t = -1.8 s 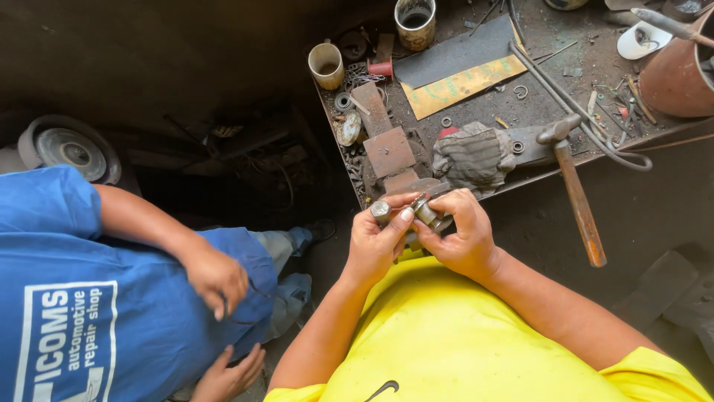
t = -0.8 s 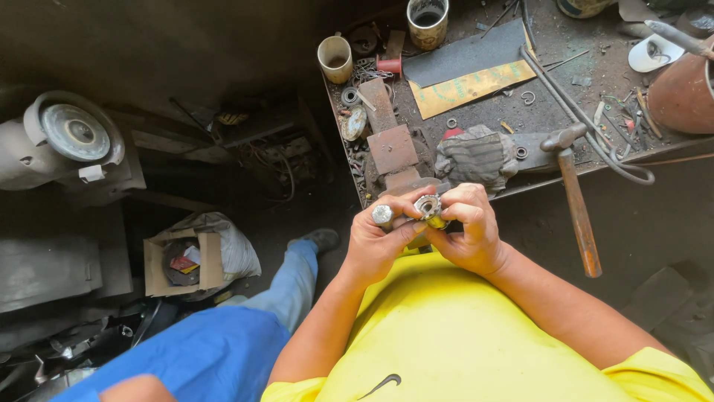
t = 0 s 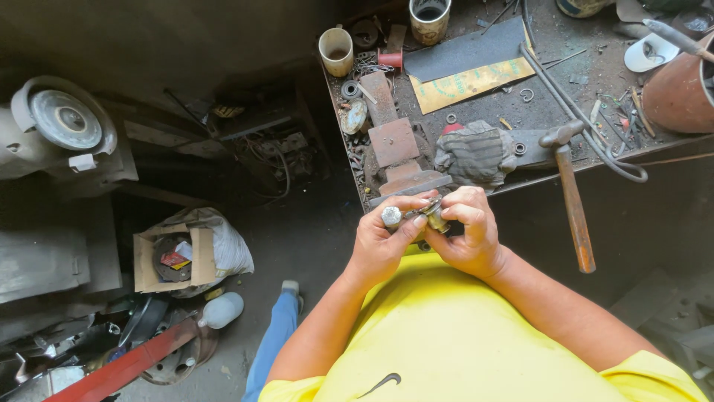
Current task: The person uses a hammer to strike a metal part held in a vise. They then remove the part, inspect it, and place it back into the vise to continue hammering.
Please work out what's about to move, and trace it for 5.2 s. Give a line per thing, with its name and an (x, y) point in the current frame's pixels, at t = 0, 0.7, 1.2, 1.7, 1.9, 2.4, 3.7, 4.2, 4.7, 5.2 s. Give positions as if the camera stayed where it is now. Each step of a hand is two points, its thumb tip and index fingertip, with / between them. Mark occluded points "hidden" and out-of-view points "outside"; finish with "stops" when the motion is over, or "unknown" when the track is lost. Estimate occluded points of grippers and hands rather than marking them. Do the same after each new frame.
small toothed metal gear sleeve: (435, 216) (453, 215) (451, 207) (446, 206) (441, 208) (439, 216) (430, 221) (435, 219) (439, 216) (441, 214)
left hand: (424, 218)/(425, 203) (441, 229)/(438, 219) (441, 217)/(439, 207) (431, 220)/(429, 203) (421, 220)/(421, 205) (424, 227)/(424, 213) (414, 227)/(417, 219) (410, 222)/(419, 226) (416, 232)/(422, 221) (416, 234)/(422, 217)
right hand: (425, 216)/(447, 216) (453, 226)/(456, 203) (453, 218)/(456, 192) (448, 216)/(449, 187) (448, 216)/(446, 186) (446, 222)/(442, 190) (432, 234)/(430, 211) (443, 228)/(441, 203) (443, 225)/(439, 200) (448, 220)/(444, 197)

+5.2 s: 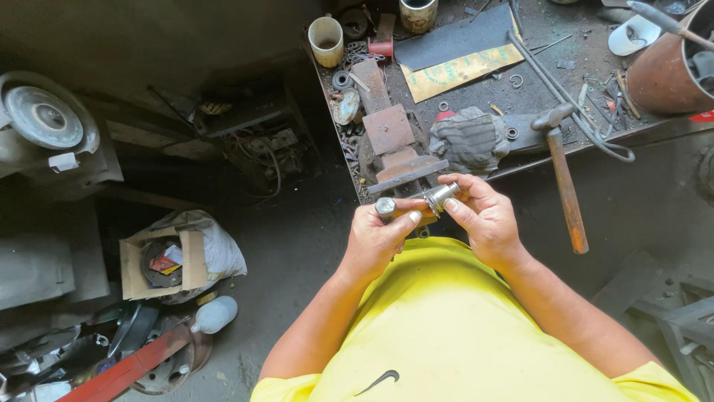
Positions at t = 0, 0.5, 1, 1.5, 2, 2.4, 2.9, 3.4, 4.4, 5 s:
small toothed metal gear sleeve: (441, 198) (443, 195) (439, 200) (440, 194) (438, 194) (435, 196) (434, 197) (431, 200) (414, 198) (405, 202)
steel punch rod: (386, 210) (386, 207) (384, 205) (385, 207) (383, 207) (382, 208) (386, 208) (385, 212) (371, 211) (363, 211)
left hand: (417, 218)/(423, 201) (420, 216)/(426, 191) (419, 214)/(420, 187) (421, 211)/(420, 188) (431, 216)/(422, 185) (430, 214)/(418, 187) (428, 213)/(418, 189) (423, 216)/(416, 192) (398, 207)/(400, 191) (396, 201)/(394, 187)
right hand: (448, 204)/(443, 181) (445, 203)/(447, 182) (436, 213)/(453, 197) (437, 209)/(452, 192) (432, 212)/(439, 189) (429, 212)/(435, 189) (432, 212)/(445, 197) (426, 216)/(446, 196) (411, 216)/(433, 195) (408, 223)/(427, 197)

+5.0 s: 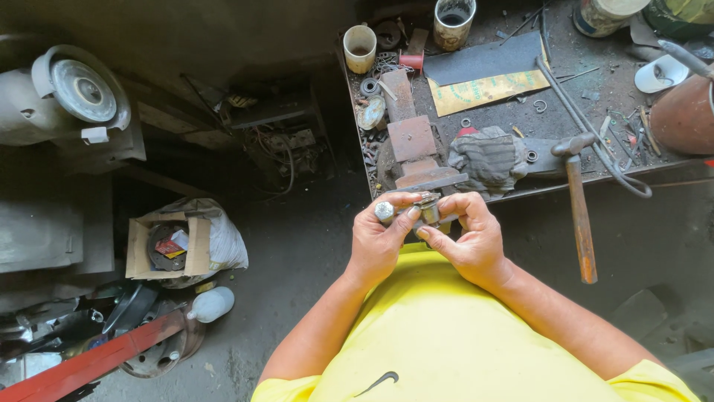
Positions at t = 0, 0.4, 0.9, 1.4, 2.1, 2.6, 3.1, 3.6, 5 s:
steel punch rod: (385, 213) (383, 217) (387, 226) (403, 203) (412, 211) (398, 200) (420, 188) (433, 196) (436, 194)
ball-peen hammer with wooden handle: (578, 202) (578, 202) (578, 202) (578, 202) (578, 202) (578, 202) (578, 202) (578, 202) (562, 266)
left hand: (418, 207)/(418, 193) (422, 216)/(417, 194) (430, 225)/(425, 198) (414, 209)/(420, 186) (405, 215)/(419, 195) (406, 201)/(409, 185) (449, 187)/(445, 204) (462, 196)/(449, 211) (460, 197)/(447, 208)
right hand: (425, 231)/(447, 208) (426, 228)/(446, 210) (423, 226)/(447, 213) (434, 208)/(428, 179) (428, 212)/(429, 194) (421, 216)/(426, 187) (448, 227)/(457, 204) (585, 229)/(622, 210) (555, 294)/(573, 238)

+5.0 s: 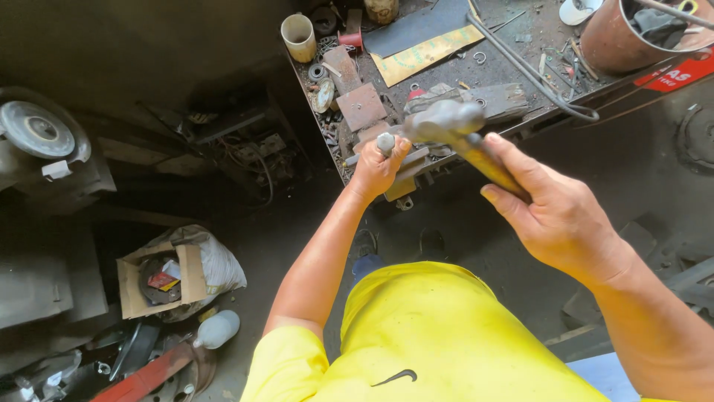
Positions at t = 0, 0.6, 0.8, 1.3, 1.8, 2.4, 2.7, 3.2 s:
steel punch rod: (385, 145) (392, 152) (393, 153) (395, 157) (336, 124) (364, 149) (375, 147) (362, 140)
ball-peen hammer with wooden handle: (491, 165) (465, 165) (451, 169) (457, 165) (499, 212) (493, 211) (520, 150) (528, 115)
left hand: (406, 142)/(399, 158) (411, 147)/(396, 163) (414, 151)/(410, 157) (407, 154)/(396, 164) (355, 111)/(369, 145) (382, 160)/(375, 156) (385, 160)/(376, 156) (378, 163)/(372, 160)
right hand: (493, 194)/(494, 136) (470, 196)/(468, 134) (461, 198)/(455, 140) (473, 203)/(467, 140) (493, 229)/(505, 182) (490, 227)/(503, 191) (519, 165)/(531, 148) (527, 129)/(537, 110)

